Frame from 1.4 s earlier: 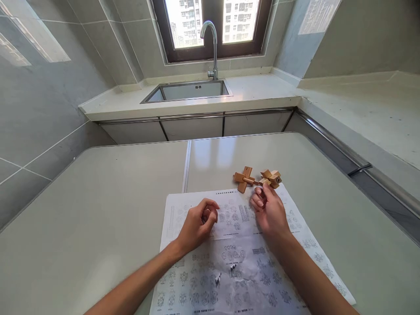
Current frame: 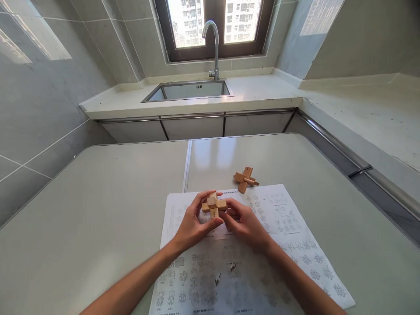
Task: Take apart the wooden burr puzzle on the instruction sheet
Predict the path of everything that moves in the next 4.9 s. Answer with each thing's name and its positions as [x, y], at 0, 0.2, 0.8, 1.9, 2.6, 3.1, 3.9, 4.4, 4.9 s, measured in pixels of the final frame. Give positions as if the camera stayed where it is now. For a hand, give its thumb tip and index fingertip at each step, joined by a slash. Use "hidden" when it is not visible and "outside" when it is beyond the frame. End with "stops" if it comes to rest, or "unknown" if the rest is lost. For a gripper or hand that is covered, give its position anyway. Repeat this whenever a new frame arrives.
notched wooden puzzle piece: [214, 207] [215, 209] [214, 204] [221, 216] [219, 212] [216, 207] [215, 215] [211, 219] [214, 217]
slotted wooden puzzle bar: [215, 206] [216, 205] [214, 202] [221, 212] [220, 206] [217, 201] [219, 205] [210, 196] [212, 200]
notched wooden puzzle piece: [213, 203] [214, 202] [213, 200] [221, 211] [216, 205] [214, 200] [216, 202] [205, 196] [206, 198]
left hand: [224, 219]/[217, 194] [212, 210]/[219, 191] [216, 208]/[211, 188] [228, 232]/[223, 202] [227, 225]/[220, 197] [217, 210]/[221, 195] [214, 205]/[221, 199] [205, 196]/[210, 197] [207, 196]/[210, 204]
right hand: [218, 211]/[216, 212] [221, 210]/[217, 210] [224, 202]/[223, 205] [217, 221]/[219, 217] [215, 223]/[219, 200] [219, 218]/[215, 200] [215, 223]/[216, 201] [212, 232]/[213, 210] [215, 224]/[217, 205]

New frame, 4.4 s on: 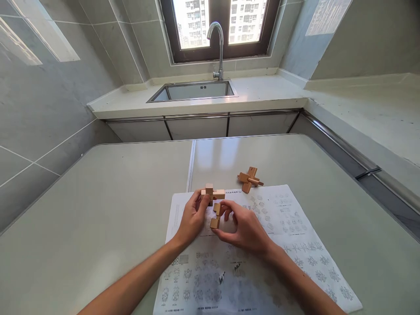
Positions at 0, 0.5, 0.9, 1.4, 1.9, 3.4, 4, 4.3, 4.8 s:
slotted wooden puzzle bar: [214, 193] [215, 198] [218, 202] [222, 201] [223, 201] [225, 210] [224, 219] [225, 226] [237, 210]
notched wooden puzzle piece: [209, 193] [210, 195] [213, 198] [217, 196] [220, 196] [219, 198] [220, 201] [213, 193] [217, 194]
left hand: [209, 193]/[213, 195] [211, 194]/[214, 201] [215, 195]/[218, 203] [221, 202]/[223, 201] [223, 206]/[222, 190] [221, 206]/[220, 196] [220, 211]/[223, 198] [219, 201]/[219, 197] [222, 202]/[219, 188]
right hand: [215, 229]/[217, 208] [218, 222]/[221, 203] [220, 213]/[220, 203] [227, 206]/[225, 208] [226, 207]/[229, 212] [228, 217]/[243, 229] [223, 226]/[239, 240] [227, 233]/[243, 245] [238, 202]/[250, 217]

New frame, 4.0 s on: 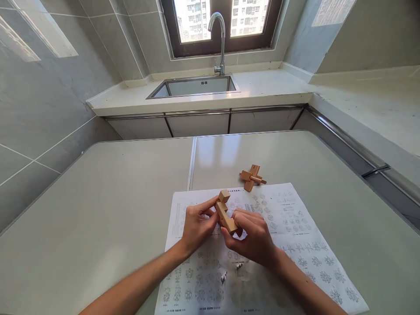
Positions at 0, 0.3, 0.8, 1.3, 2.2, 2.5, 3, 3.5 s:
slotted wooden puzzle bar: [226, 219] [227, 226] [239, 209] [239, 211] [234, 218] [234, 218] [235, 218] [225, 214]
notched wooden puzzle piece: [222, 200] [215, 192] [219, 193] [214, 193] [211, 206] [213, 212] stops
left hand: [222, 211]/[225, 197] [221, 200]/[221, 195] [224, 202]/[221, 187] [216, 199]/[212, 181] [212, 208]/[214, 200] [213, 217]/[219, 202] [227, 224]/[222, 198] [228, 224]/[224, 203]
right hand: [225, 225]/[242, 240] [229, 233]/[246, 246] [241, 201]/[253, 217] [234, 196]/[242, 195] [228, 205]/[231, 209] [230, 204]/[232, 206] [231, 203]/[230, 207] [230, 205]/[226, 204]

